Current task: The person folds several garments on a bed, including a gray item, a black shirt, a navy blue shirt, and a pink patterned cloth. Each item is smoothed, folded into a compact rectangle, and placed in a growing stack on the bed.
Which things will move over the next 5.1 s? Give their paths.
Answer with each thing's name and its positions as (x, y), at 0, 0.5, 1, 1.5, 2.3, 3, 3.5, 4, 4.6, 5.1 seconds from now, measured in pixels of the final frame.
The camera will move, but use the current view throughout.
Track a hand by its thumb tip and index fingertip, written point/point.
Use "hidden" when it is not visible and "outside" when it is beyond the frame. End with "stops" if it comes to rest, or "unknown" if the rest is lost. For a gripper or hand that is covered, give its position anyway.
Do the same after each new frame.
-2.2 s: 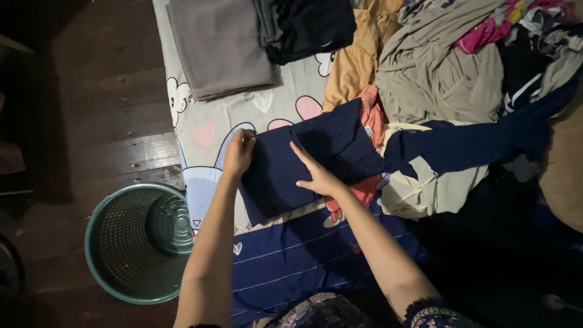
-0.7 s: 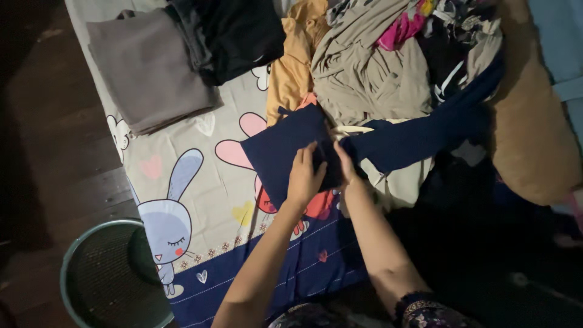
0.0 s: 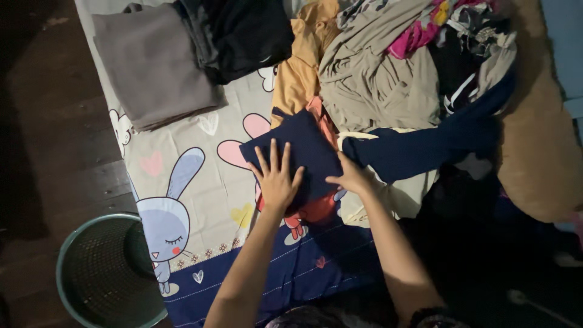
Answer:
navy blue folded shirt: (293, 159) (291, 165) (259, 170) (249, 152) (234, 134) (248, 126) (282, 73) (291, 45) (324, 13) outside
mustard yellow garment: (301, 62) (301, 62) (301, 62) (301, 62) (306, 45) (337, 114) (317, 114) stops
plain bright pink garment: hidden outside outside outside outside outside outside outside (333, 95) (339, 88)
beige garment: (378, 80) (378, 80) (378, 80) (378, 80) (378, 80) (416, 100) (381, 114) stops
left hand: (301, 168)/(286, 144) (273, 175)/(247, 168) (229, 174)/(239, 167) (223, 159)/(239, 148) (220, 141)/(227, 126) (233, 130)/(247, 115) (261, 72)/(280, 57) (262, 42)/(283, 29) (293, 12)/(315, 1) outside
right hand: (326, 179)/(336, 151) (321, 163)/(340, 155) (288, 178)/(297, 182) (267, 164)/(278, 143) (290, 87)/(294, 58) (359, 145)/(359, 145) outside outside (338, 105)/(342, 101) (336, 108)/(344, 107)

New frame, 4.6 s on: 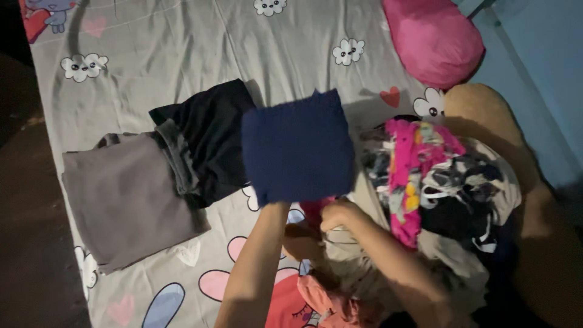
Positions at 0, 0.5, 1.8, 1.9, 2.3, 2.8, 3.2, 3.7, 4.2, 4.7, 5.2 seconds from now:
navy blue folded shirt: (299, 149) (317, 104) (315, 131) stops
pink patterned cloth: (412, 173) (412, 173) (408, 185) (409, 192) outside outside outside outside outside outside outside
plain bright pink garment: (315, 210) (321, 199) (322, 212) stops
left hand: (266, 149)/(289, 134) (286, 116)/(307, 103) (381, 257)/(385, 239) (394, 273)/(401, 245) outside outside outside outside outside outside outside
right hand: (322, 225)/(325, 216) (320, 225)/(328, 220) (411, 252)/(417, 244) (425, 271)/(430, 268) outside unknown

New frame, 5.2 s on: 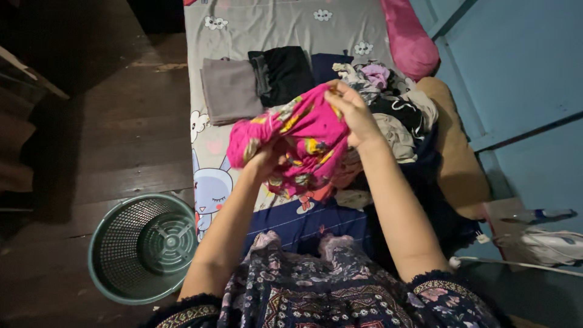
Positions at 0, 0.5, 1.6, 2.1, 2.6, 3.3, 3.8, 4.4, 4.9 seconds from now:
pink patterned cloth: (296, 141) (295, 159) (276, 159) (285, 152) (268, 161) (264, 144) (237, 154) (275, 166) (295, 160)
left hand: (283, 138)/(291, 144) (275, 140)/(275, 144) (263, 145)/(258, 137) (253, 110)/(248, 99) (261, 110)/(260, 99) (198, 92)/(204, 77) (188, 95)/(187, 81) (264, 131)/(256, 125) (283, 165)/(285, 159)
right hand: (327, 94)/(324, 91) (313, 114)/(319, 107) (284, 112)/(286, 111) (282, 102)/(286, 98) (268, 119)/(267, 112) (281, 145)/(285, 126) (295, 145)/(298, 136) (287, 140)/(285, 116) (322, 139)/(325, 127)

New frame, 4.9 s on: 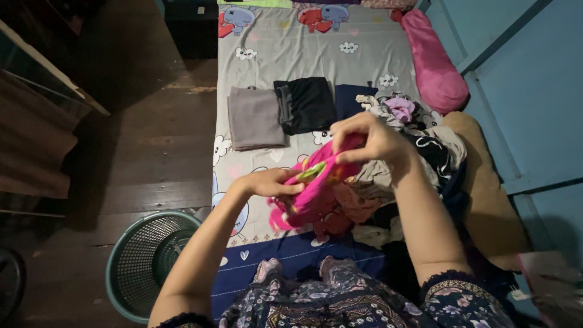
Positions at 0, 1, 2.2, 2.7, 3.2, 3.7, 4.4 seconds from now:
pink patterned cloth: (312, 184) (298, 161) (252, 119) (275, 170) (283, 178) (291, 180) (278, 138)
left hand: (300, 189)/(302, 183) (228, 141)/(231, 134) (178, 145)/(179, 141) (323, 244)/(326, 231) (213, 221)/(203, 217) (213, 215)/(211, 218) (183, 142)/(174, 137)
right hand: (338, 166)/(341, 154) (363, 142)/(364, 125) (344, 68)/(339, 64) (361, 160)/(356, 153) (308, 236)/(315, 224) (332, 228)/(333, 229) (361, 131)/(360, 128)

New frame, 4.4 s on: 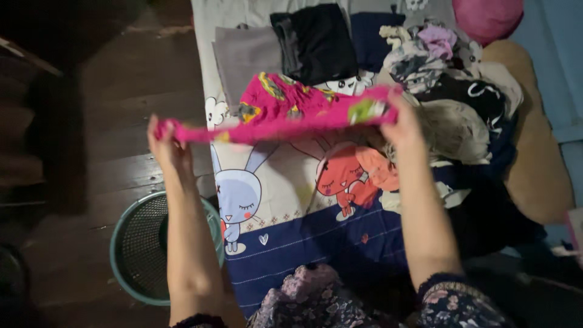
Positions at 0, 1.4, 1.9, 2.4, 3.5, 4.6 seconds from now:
pink patterned cloth: (287, 111) (279, 163) (285, 156) (282, 154) (267, 113) (274, 170)
left hand: (170, 126)/(157, 118) (190, 230)/(187, 226) (211, 191)/(199, 183) (220, 196)/(215, 202) (126, 82)/(121, 74) (212, 233)/(210, 224)
right hand: (392, 95)/(390, 89) (367, 193)/(370, 188) (364, 188)/(370, 179) (368, 179)/(373, 179) (395, 52)/(395, 52) (355, 192)/(356, 186)

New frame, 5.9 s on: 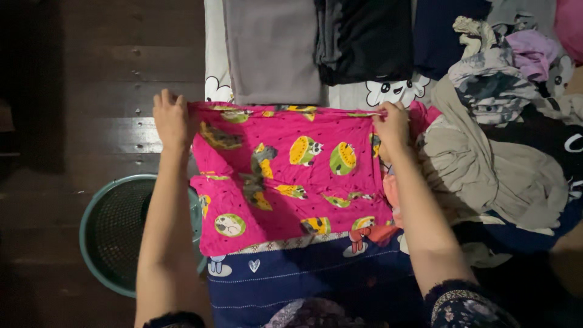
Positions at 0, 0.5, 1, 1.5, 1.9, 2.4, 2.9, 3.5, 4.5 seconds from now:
pink patterned cloth: (290, 173) (293, 205) (297, 222) (293, 207) (294, 209) (293, 209) (285, 206) (270, 219) (265, 214)
left hand: (191, 110)/(186, 103) (187, 226)/(187, 221) (192, 255)/(193, 245) (195, 177)/(198, 185) (192, 171)/(185, 179) (264, 164)/(263, 157) (368, 155)/(369, 145) (279, 168)/(284, 163) (336, 237)/(336, 230)
right hand: (378, 116)/(379, 112) (386, 179)/(383, 173) (391, 211)/(388, 204) (359, 179)/(357, 164) (350, 184)/(368, 159) (393, 204)/(404, 206) (372, 216)/(381, 209) (299, 263)/(302, 252) (321, 176)/(324, 170)

